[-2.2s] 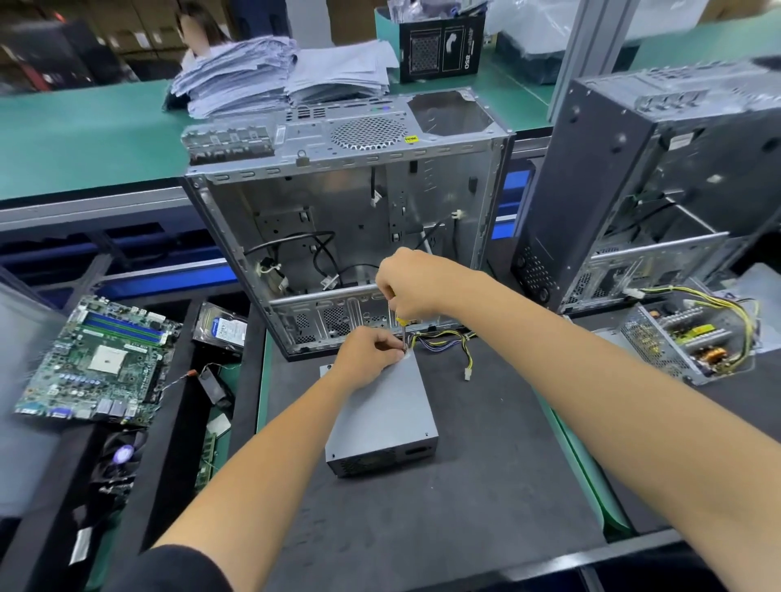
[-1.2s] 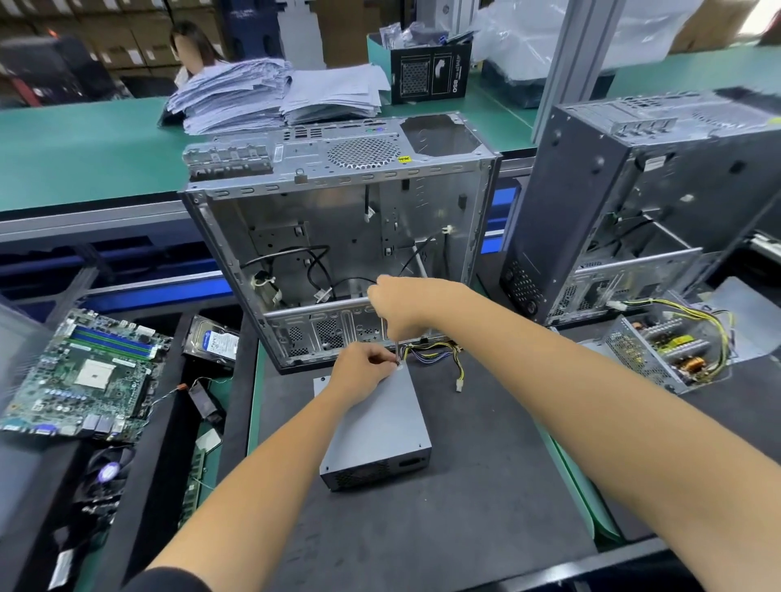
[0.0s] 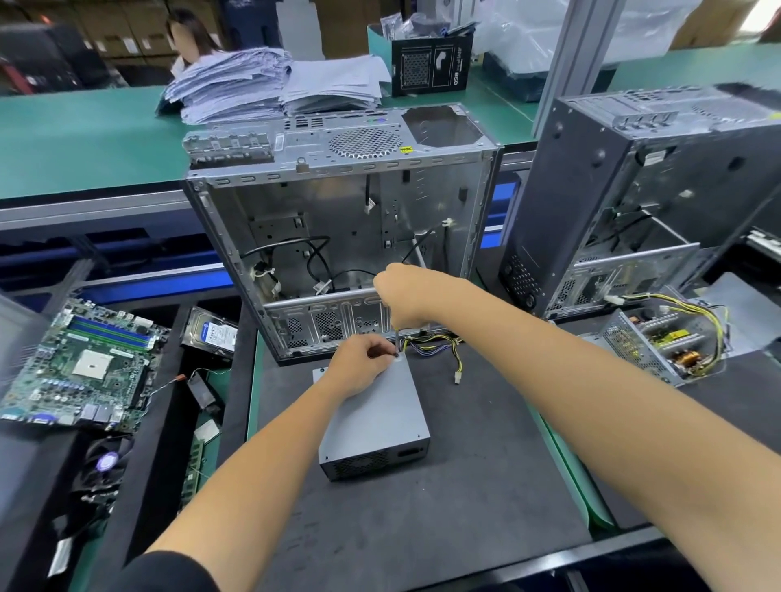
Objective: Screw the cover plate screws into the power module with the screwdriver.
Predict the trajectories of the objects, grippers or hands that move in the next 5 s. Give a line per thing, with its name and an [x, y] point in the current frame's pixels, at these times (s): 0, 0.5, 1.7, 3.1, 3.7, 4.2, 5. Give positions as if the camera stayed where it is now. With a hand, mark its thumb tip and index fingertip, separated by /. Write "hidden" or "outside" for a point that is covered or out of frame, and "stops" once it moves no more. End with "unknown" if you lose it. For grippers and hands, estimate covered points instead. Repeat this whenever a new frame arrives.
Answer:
right hand: [399, 304]/[397, 301] [397, 308]/[396, 305] [395, 309]/[394, 308] [382, 299]/[398, 300] [386, 300]/[396, 301] [380, 299]/[392, 296] [401, 307]/[401, 301]

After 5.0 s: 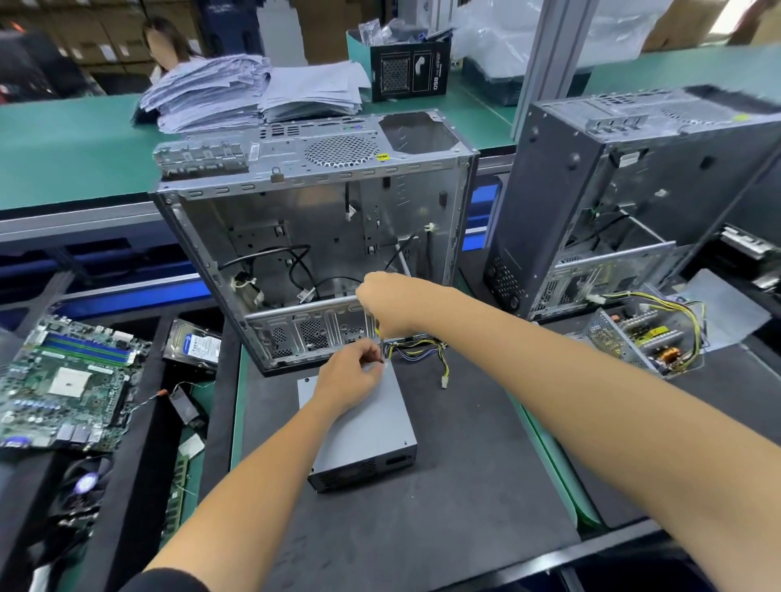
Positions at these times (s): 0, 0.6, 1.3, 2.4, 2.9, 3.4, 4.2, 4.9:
yellow and black screwdriver: [378, 332] [384, 333] [380, 338] [114, 447] [144, 476] [145, 480] [154, 447] [222, 373]
left hand: [377, 365]/[380, 363] [378, 365]/[378, 361] [380, 363]/[378, 362] [151, 508]/[145, 510] [161, 580]/[177, 558] [158, 583]/[179, 563] [178, 491]/[188, 491] [259, 424]/[250, 431]
right hand: [384, 314]/[383, 309] [384, 306]/[390, 304] [380, 308]/[376, 306] [97, 452]/[121, 443] [134, 478]/[150, 470] [133, 482]/[150, 473] [142, 447]/[156, 441] [217, 365]/[229, 370]

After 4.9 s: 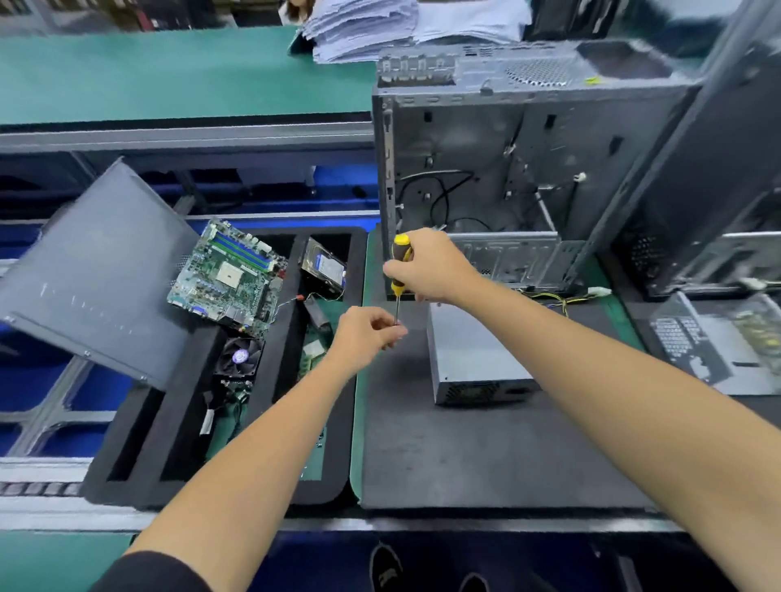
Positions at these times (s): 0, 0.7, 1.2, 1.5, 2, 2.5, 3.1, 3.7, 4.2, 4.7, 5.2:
yellow and black screwdriver: [399, 271] [480, 304] [459, 333] [460, 332] [457, 332] [458, 335] [460, 340] [460, 345] stops
small metal screw: [397, 323] [453, 357] [450, 373] [448, 374] stops
left hand: [403, 330]/[399, 333] [460, 362]/[455, 368] [460, 380]/[449, 379] [453, 384]/[447, 379] [453, 378]/[448, 378] [452, 382]/[449, 379] [448, 382]/[449, 377] [442, 378]/[444, 372] [442, 379]/[442, 373] [449, 385]/[448, 379] [448, 384]/[446, 378]
right hand: [394, 264]/[408, 269] [477, 295]/[482, 303] [455, 325]/[471, 326] [456, 328]/[470, 327] [453, 327]/[467, 325] [447, 334]/[452, 325] [464, 323]/[465, 317] [451, 313]/[465, 316] [454, 321]/[462, 321] [453, 318]/[464, 320] [443, 316]/[461, 317]

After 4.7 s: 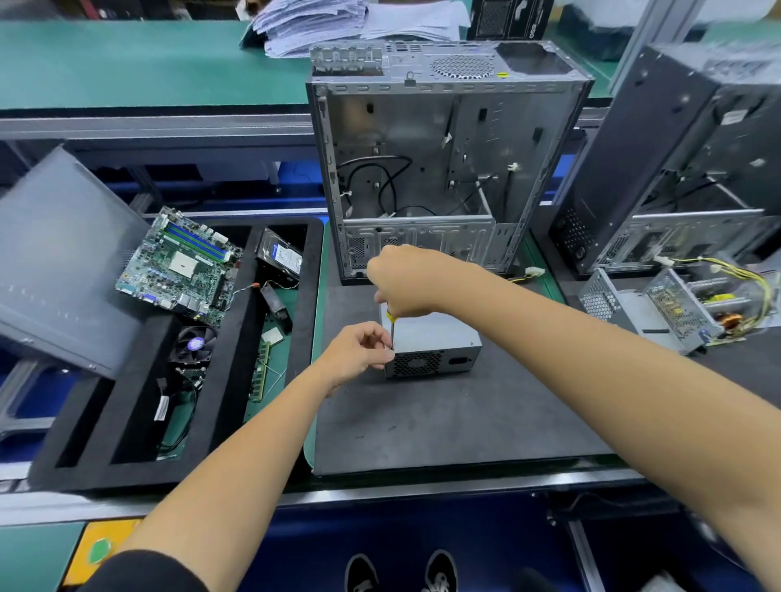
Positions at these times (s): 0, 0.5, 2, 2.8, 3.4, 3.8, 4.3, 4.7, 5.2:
yellow and black screwdriver: [392, 314] [392, 317] [389, 314] [398, 309] [381, 313] [295, 305] [256, 362] [262, 360] [262, 324]
left hand: [391, 355]/[389, 349] [390, 355]/[388, 349] [389, 357]/[384, 346] [391, 356]/[389, 349] [389, 357]/[388, 349] [286, 351]/[282, 357] [246, 407]/[256, 403] [248, 412]/[259, 410] [259, 384]/[254, 384]
right hand: [387, 289]/[394, 288] [377, 286]/[392, 286] [386, 293]/[395, 299] [402, 294]/[403, 292] [362, 303]/[387, 295] [266, 292]/[295, 292] [245, 351]/[249, 340] [251, 345]/[258, 335] [250, 310]/[256, 301]

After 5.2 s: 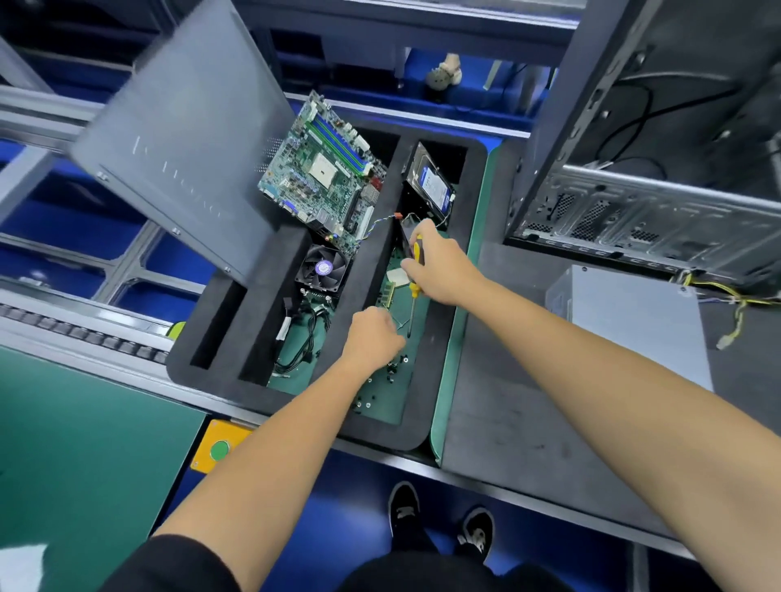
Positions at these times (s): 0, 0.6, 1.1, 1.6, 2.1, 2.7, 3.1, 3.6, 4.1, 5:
yellow and black screwdriver: [416, 277] [625, 223] outside outside outside outside outside outside outside outside
small metal screw: hidden [557, 297] [721, 347] [730, 386] [717, 396] stops
left hand: [391, 340]/[388, 340] [554, 303]/[556, 312] [713, 347]/[721, 353] [729, 388]/[731, 388] [711, 403]/[713, 397] [694, 395]/[710, 394] [692, 395]/[712, 396] [692, 396]/[710, 393] [689, 396]/[707, 395] [691, 396]/[714, 398]
right hand: [407, 257]/[415, 247] [630, 183]/[648, 170] outside outside outside outside outside outside outside outside

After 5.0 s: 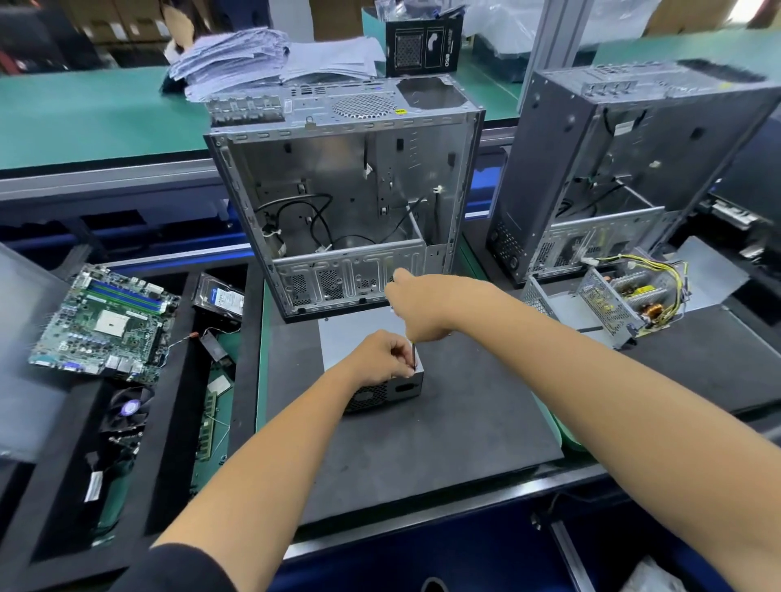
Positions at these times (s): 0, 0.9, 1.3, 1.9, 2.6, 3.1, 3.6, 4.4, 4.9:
right hand: [411, 316]/[409, 310] [411, 311]/[422, 311] [412, 313]/[419, 310] [406, 312]/[421, 309] [419, 316]/[424, 311] [425, 321]/[423, 314] [413, 310]/[427, 311] [410, 321]/[414, 318] [416, 306]/[422, 300]

